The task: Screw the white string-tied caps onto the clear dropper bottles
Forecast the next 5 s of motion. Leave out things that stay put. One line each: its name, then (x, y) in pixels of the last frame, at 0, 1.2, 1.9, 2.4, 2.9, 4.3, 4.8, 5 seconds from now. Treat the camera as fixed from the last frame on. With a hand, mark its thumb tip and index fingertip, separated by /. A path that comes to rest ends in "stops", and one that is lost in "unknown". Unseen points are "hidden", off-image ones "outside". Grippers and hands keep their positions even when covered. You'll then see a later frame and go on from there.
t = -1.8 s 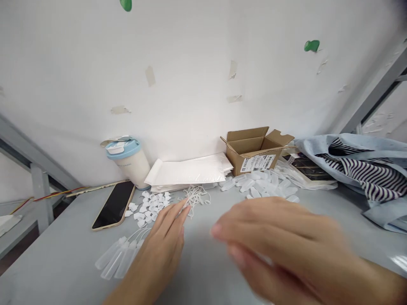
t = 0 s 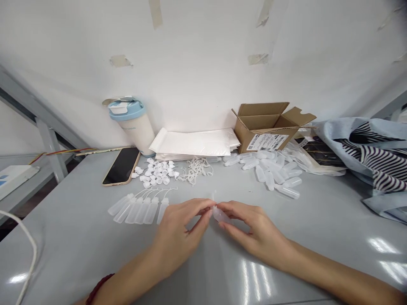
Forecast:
clear dropper bottle: (221, 216) (229, 218) (233, 222) (231, 223) (229, 225) (218, 220) (173, 211) (172, 213)
white string-like cap tether: (213, 199) (220, 203) (219, 200) (218, 198) (216, 200) (213, 190) (177, 189) (176, 190)
left hand: (208, 211)/(219, 207) (213, 215)/(222, 213) (218, 216)/(216, 213) (222, 216)/(226, 221) (221, 220)/(224, 226) (214, 225)/(221, 207) (171, 217)/(175, 203) (168, 220)/(173, 208)
right hand: (222, 224)/(213, 212) (223, 223)/(225, 214) (224, 223)/(223, 214) (222, 234)/(223, 214) (219, 239)/(219, 219) (220, 222)/(219, 209) (229, 203)/(225, 199) (229, 203)/(225, 200)

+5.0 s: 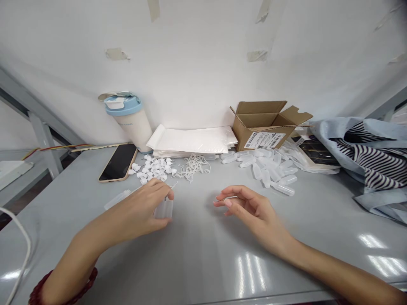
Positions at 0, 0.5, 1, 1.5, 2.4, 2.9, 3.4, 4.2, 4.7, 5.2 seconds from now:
clear dropper bottle: hidden hidden hidden hidden hidden hidden hidden (232, 177) (228, 190) (221, 204)
white string-like cap tether: hidden hidden hidden hidden (183, 161) (189, 175) (193, 181) (198, 186) (205, 198) (208, 199)
left hand: (165, 216)/(170, 204) (161, 216)/(172, 200) (176, 205)/(178, 186) (188, 190)/(192, 178) (178, 173)/(183, 165) (184, 178)/(187, 180) (188, 182)/(190, 187) (192, 187)/(193, 192) (198, 195)/(200, 199) (202, 196)/(202, 199)
right hand: (225, 199)/(222, 196) (231, 190)/(229, 187) (238, 180)/(235, 177) (234, 183)/(230, 167) (233, 178)/(228, 172) (241, 173)/(227, 168) (248, 174)/(226, 167) (236, 176)/(225, 172) (227, 191)/(219, 188) (220, 210)/(213, 195)

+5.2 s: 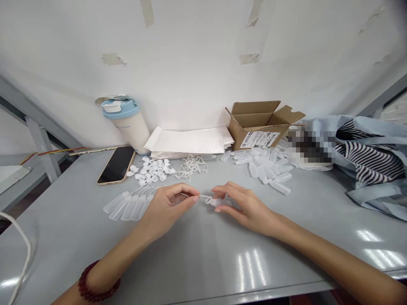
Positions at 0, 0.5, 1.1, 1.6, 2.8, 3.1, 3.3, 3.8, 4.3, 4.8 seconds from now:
clear dropper bottle: (218, 202) (219, 203) (222, 217) (224, 216) (217, 214) (216, 218) (201, 207) (177, 205) (172, 205) (174, 211)
white string-like cap tether: (205, 197) (208, 206) (215, 211) (213, 212) (219, 186) (218, 192) (206, 184) (183, 187) stops
left hand: (199, 195)/(199, 198) (207, 207)/(209, 209) (207, 208)/(217, 207) (206, 207)/(216, 207) (211, 220)/(222, 203) (213, 229)/(221, 208) (200, 217)/(207, 196) (178, 214)/(182, 196) (169, 215)/(177, 199) (177, 199)/(176, 188)
right hand: (217, 208)/(210, 194) (217, 208)/(211, 201) (215, 209)/(212, 207) (216, 206)/(212, 205) (220, 198)/(208, 202) (216, 203)/(204, 212) (215, 205)/(203, 204) (221, 193)/(218, 199) (222, 191)/(220, 197) (230, 181)/(227, 185)

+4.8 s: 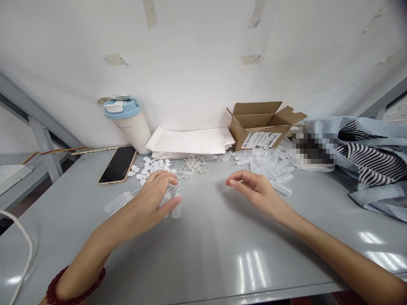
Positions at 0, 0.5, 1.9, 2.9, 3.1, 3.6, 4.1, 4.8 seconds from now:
clear dropper bottle: hidden hidden (231, 162) (229, 174) (228, 177) (227, 180) (225, 184) (222, 190)
white string-like cap tether: hidden hidden (176, 161) (176, 156) (182, 164) (182, 158) (192, 161) (213, 177)
left hand: (178, 199)/(177, 188) (176, 181)/(181, 179) (172, 174)/(175, 160) (182, 180)/(176, 154) (184, 184)/(183, 163) (188, 184)/(181, 158) (198, 191)/(190, 160) (211, 214)/(207, 174)
right hand: (231, 181)/(228, 186) (241, 171)/(237, 167) (236, 171)/(229, 170) (229, 180)/(227, 171) (228, 184)/(226, 173) (226, 186)/(224, 173) (224, 191)/(220, 174) (223, 197)/(218, 176)

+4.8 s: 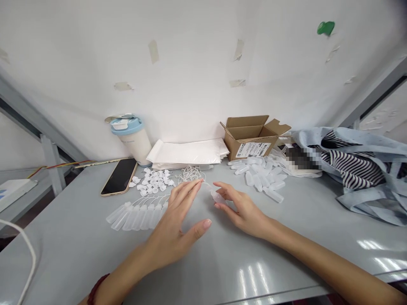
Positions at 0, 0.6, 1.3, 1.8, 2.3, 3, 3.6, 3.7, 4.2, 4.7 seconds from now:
clear dropper bottle: (217, 197) (218, 198) (217, 198) (216, 201) (214, 208) (214, 211) (218, 211) (216, 211) (212, 221) (207, 223)
white string-like cap tether: (207, 185) (208, 185) (208, 186) (208, 196) (206, 196) (204, 200) (207, 186) (208, 184) (212, 193) (207, 192)
left hand: (206, 219)/(203, 183) (206, 220)/(204, 183) (206, 221)/(204, 184) (200, 217)/(208, 200) (199, 213)/(206, 207) (200, 212)/(208, 208) (198, 210)/(204, 208) (205, 213)/(205, 203) (215, 229)/(213, 207) (205, 229)/(212, 206)
right hand: (218, 204)/(213, 184) (219, 206)/(211, 188) (217, 205)/(210, 190) (216, 207)/(209, 192) (214, 216)/(207, 202) (214, 219)/(208, 206) (219, 204)/(211, 202) (218, 204)/(211, 202) (213, 214)/(204, 210) (212, 215)/(201, 212)

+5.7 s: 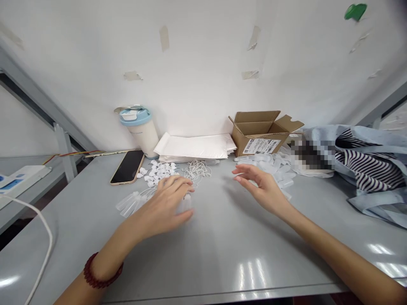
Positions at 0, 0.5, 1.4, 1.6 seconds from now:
white string-like cap tether: hidden hidden (184, 170) (180, 160)
left hand: (190, 206)/(195, 195) (191, 184)/(195, 183) (177, 175)/(184, 173) (182, 175)/(179, 158)
right hand: (238, 177)/(234, 169) (255, 177)/(245, 175) (258, 174)/(249, 171) (259, 174)/(251, 171)

